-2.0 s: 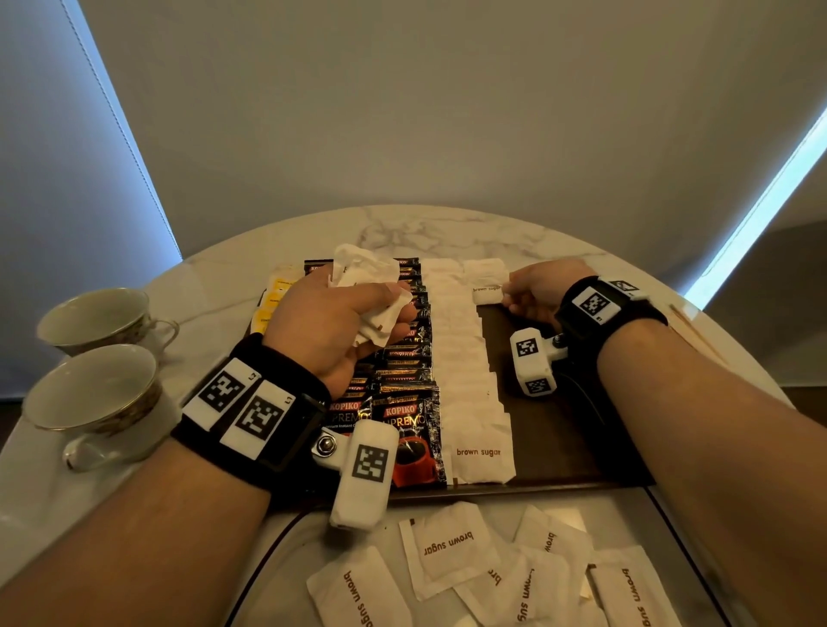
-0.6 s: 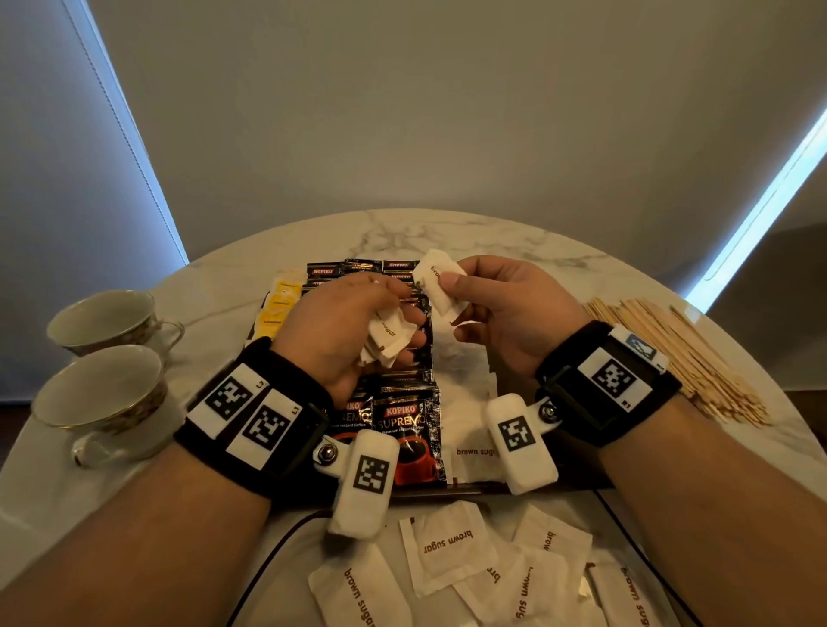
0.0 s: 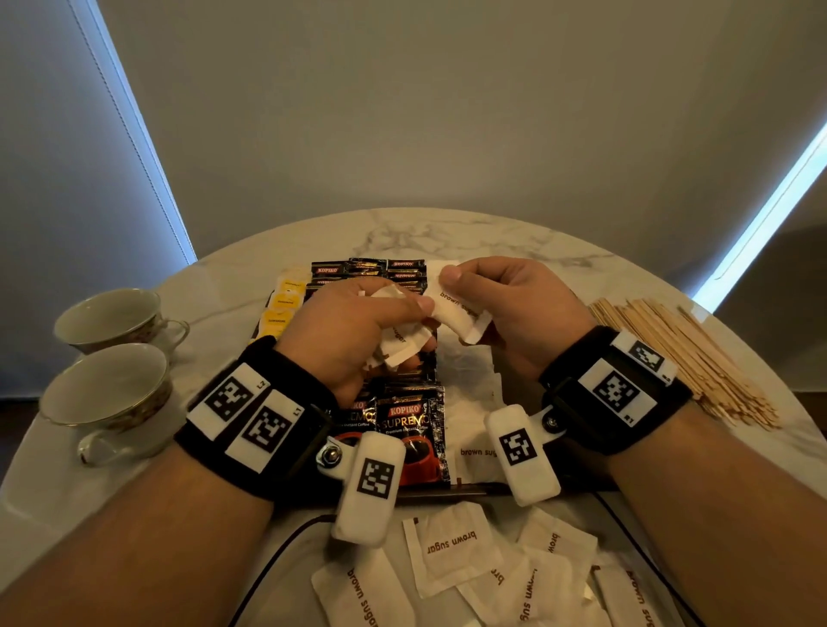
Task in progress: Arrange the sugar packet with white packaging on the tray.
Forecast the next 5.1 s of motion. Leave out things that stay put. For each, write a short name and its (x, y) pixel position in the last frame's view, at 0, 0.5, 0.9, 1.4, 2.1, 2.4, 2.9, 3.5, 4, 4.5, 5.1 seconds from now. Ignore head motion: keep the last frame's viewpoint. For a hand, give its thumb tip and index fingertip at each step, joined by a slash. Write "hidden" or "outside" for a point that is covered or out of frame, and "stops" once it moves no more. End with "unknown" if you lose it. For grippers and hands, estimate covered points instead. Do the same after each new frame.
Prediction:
bunch of white sugar packets: (398, 334) (383, 329) (381, 320) (375, 317) (395, 319) (390, 310) (402, 333) (387, 319) (387, 320) (385, 317) (391, 343)
white sugar packet: (456, 308) (424, 295) (497, 256) (497, 297) hidden hidden hidden hidden hidden hidden hidden
white sugar packet: hidden hidden hidden hidden (411, 295) (428, 299) (443, 289) (488, 250) (498, 301) (498, 303) hidden
white sugar packet: hidden hidden hidden hidden hidden hidden hidden (400, 302) (400, 302) (397, 300) (426, 304)
left hand: (432, 303)/(428, 306) (408, 280)/(405, 278) (395, 273)/(397, 277) (390, 272)/(391, 275) (413, 315)/(405, 277) (427, 314)/(411, 283) (419, 286)/(425, 294) (400, 281)/(403, 285) (396, 281)/(398, 281) (393, 279)/(395, 280) (414, 282)/(408, 294)
right hand: (442, 273)/(437, 288) (441, 303)/(437, 301) (516, 262)/(513, 254) (516, 298)/(512, 296) (486, 273)/(479, 276) (433, 292)/(437, 306) (462, 275)/(471, 286) (502, 267)/(507, 261) (518, 308)/(518, 309) (523, 297)/(515, 296) (443, 296)/(443, 313)

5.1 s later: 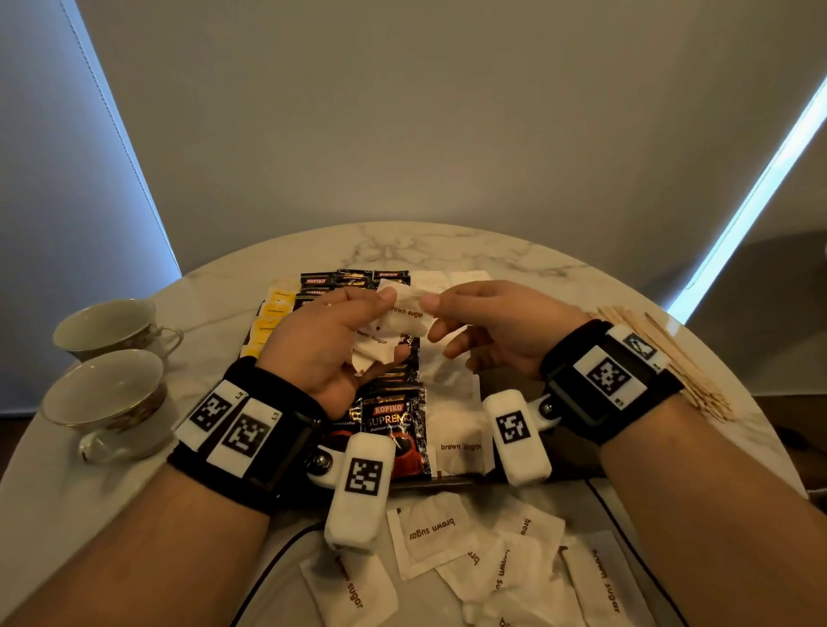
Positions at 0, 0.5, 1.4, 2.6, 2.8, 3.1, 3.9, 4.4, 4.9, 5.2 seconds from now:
bunch of white sugar packets: (375, 346) (368, 328) (368, 333) (358, 334) (366, 333) (363, 336) (370, 344) (357, 335) stops
white sugar packet: (407, 310) (411, 317) (419, 304) (479, 324) (477, 322) (477, 322) (477, 322) (477, 322) hidden hidden
white sugar packet: hidden hidden hidden hidden (374, 320) (399, 319) (415, 313) (496, 294) (486, 324) (485, 325)
left hand: (396, 291)/(390, 301) (401, 323)/(384, 308) (402, 333)/(403, 299) (353, 333)/(363, 294) (364, 342)/(370, 286) (396, 338)/(386, 281) (398, 328)/(409, 299) (358, 325)/(363, 292) (349, 336)/(355, 293) (349, 334)/(354, 292)
right hand: (422, 303)/(424, 319) (416, 325)/(418, 334) (442, 313)/(441, 307) (484, 309)/(483, 316) (482, 306)/(477, 312) (410, 319)/(415, 317) (424, 306)/(429, 307) (510, 303)/(509, 293) (502, 328)/(503, 318) (508, 318)/(514, 306)

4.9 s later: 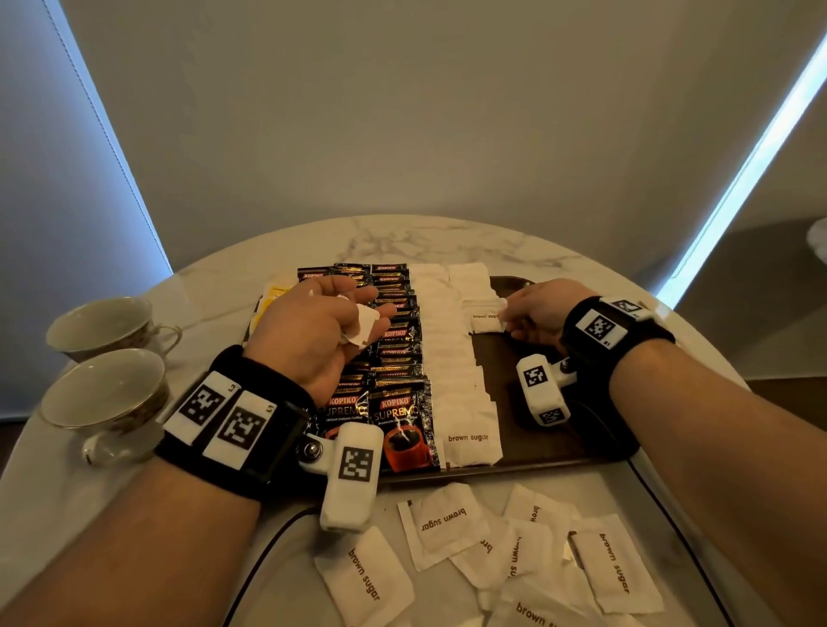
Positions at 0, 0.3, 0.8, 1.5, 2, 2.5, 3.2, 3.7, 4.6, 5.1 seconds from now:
white sugar packet: hidden hidden (380, 312) (411, 309) (431, 312) (411, 302) (493, 322) (489, 325) hidden hidden
white sugar packet: hidden hidden hidden (360, 313) (374, 316) (359, 306) (353, 317) (354, 312) (387, 338) (410, 293)
left hand: (353, 330)/(359, 286) (353, 328)/(357, 285) (384, 342)/(388, 272) (397, 320)/(400, 278) (409, 330)/(415, 308) (396, 321)/(402, 287) (349, 317)/(352, 271) (350, 328)/(349, 268) (396, 334)/(385, 249) (410, 310)/(378, 297)
right hand: (502, 319)/(503, 309) (508, 309)/(514, 297) (470, 287)/(468, 291) (422, 299)/(443, 306) (416, 323)/(416, 312) (429, 313)/(434, 314) (513, 332)/(512, 326) (510, 320)/(511, 319) (396, 324)/(397, 325) (429, 285)/(428, 287)

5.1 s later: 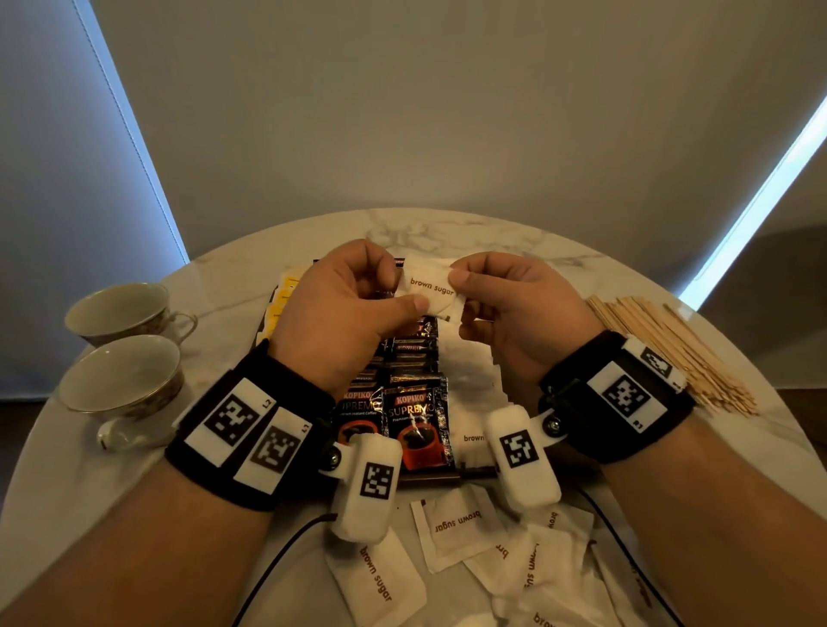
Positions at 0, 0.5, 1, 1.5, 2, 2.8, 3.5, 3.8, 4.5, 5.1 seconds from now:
white sugar packet: (430, 287) (443, 290) (442, 289) (516, 329) (513, 330) stops
small pile of white sugar packets: (504, 543) (504, 543) (504, 543) (504, 543) (504, 543) (504, 543) (504, 543) (504, 543) (504, 543) (500, 574)
left hand: (430, 304)/(398, 290) (421, 307)/(428, 274) (420, 306)/(426, 268) (406, 293)/(405, 260) (399, 287)/(400, 258) (398, 285)/(395, 263) (396, 285)/(396, 270) (394, 284)/(394, 269) (454, 326)/(457, 310) outside/(461, 541)
right hand: (450, 279)/(449, 281) (444, 301)/(443, 292) (464, 291)/(467, 285) (535, 336)/(536, 325) (536, 334)/(534, 331) (545, 318)/(544, 318) (533, 258)/(540, 270) (537, 257)/(536, 270) (459, 368)/(455, 337) outside/(476, 585)

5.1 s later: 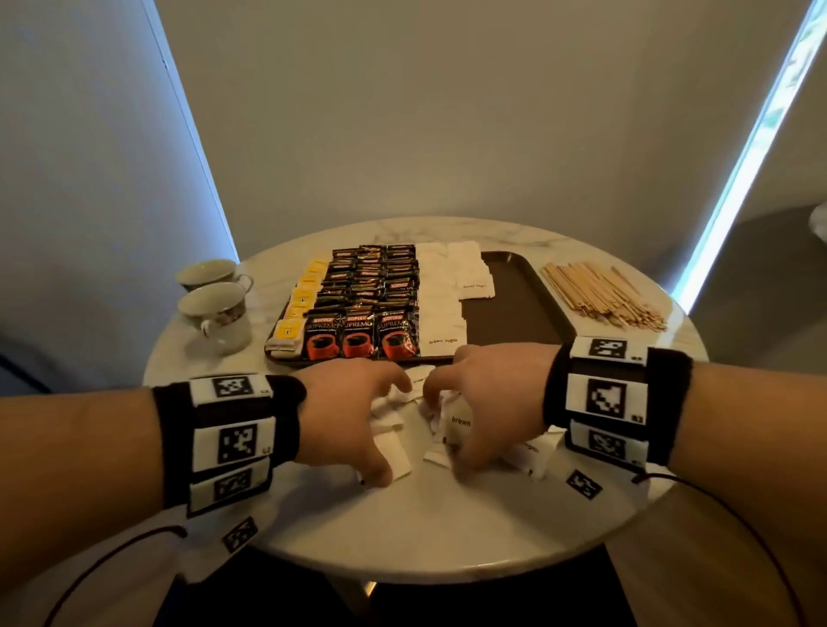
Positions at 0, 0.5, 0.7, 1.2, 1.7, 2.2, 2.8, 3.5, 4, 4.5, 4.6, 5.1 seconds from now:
handful of white sugar packets: (388, 440) (395, 404) (381, 345) (391, 272) (393, 262) (390, 260) (379, 251) (385, 254) (367, 249) stops
small pile of white sugar packets: (446, 414) (453, 362) (449, 304) (417, 252) hidden hidden hidden hidden hidden hidden hidden hidden
white sugar packet: hidden hidden hidden hidden (390, 209) (387, 210) (406, 238) (409, 243) (469, 270) (467, 277) stops
left hand: (398, 479)/(415, 384) (390, 408)/(399, 402) (370, 351)/(380, 348) (386, 233)/(422, 241) (406, 248)/(409, 240) (402, 257)/(405, 237) (407, 258)/(396, 238) (411, 267)/(400, 243) (394, 253)/(383, 236) stops
right hand: (451, 475)/(424, 408) (446, 390)/(425, 370) (432, 318)/(416, 295) (396, 257)/(400, 246) (411, 233)/(399, 230) (410, 233)/(405, 232) (411, 255)/(411, 251) (424, 236)/(420, 245) (492, 281)/(493, 279) (488, 276)/(490, 282) (489, 265)/(491, 278) (485, 261)/(490, 276)

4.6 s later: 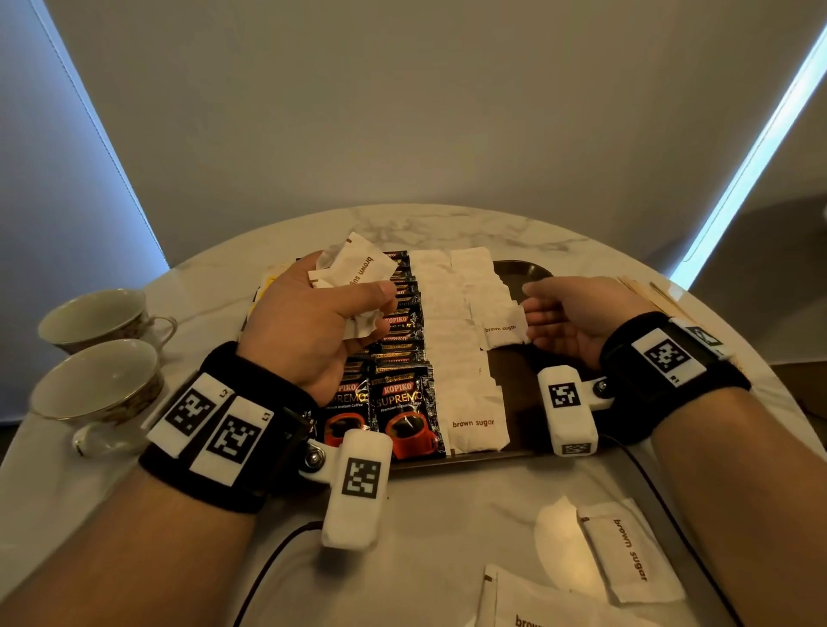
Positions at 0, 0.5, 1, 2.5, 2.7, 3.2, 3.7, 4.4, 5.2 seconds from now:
handful of white sugar packets: (353, 281) (357, 284) (381, 307) (374, 303) (368, 303) (361, 298) (354, 294) (400, 335) (361, 308)
white sugar packet: (360, 266) (364, 270) (395, 291) (443, 312) (438, 302) (520, 337) (507, 339) (494, 347) hidden
white sugar packet: hidden hidden hidden hidden hidden hidden hidden (394, 300) (424, 298)
left hand: (393, 286)/(371, 255) (396, 290)/(377, 261) (408, 302)/(406, 278) (426, 303)/(402, 288) (419, 295)/(395, 283) (404, 286)/(386, 279) (395, 281)/(376, 276) (422, 337)/(422, 289) (413, 314)/(396, 281)
right hand: (520, 294)/(522, 312) (515, 289)/(520, 309) (495, 293)/(494, 308) (457, 305)/(454, 299) (460, 294)/(459, 283) (540, 331)/(529, 325) (533, 327)/(522, 319) (409, 297)/(407, 297) (425, 313)/(416, 305)

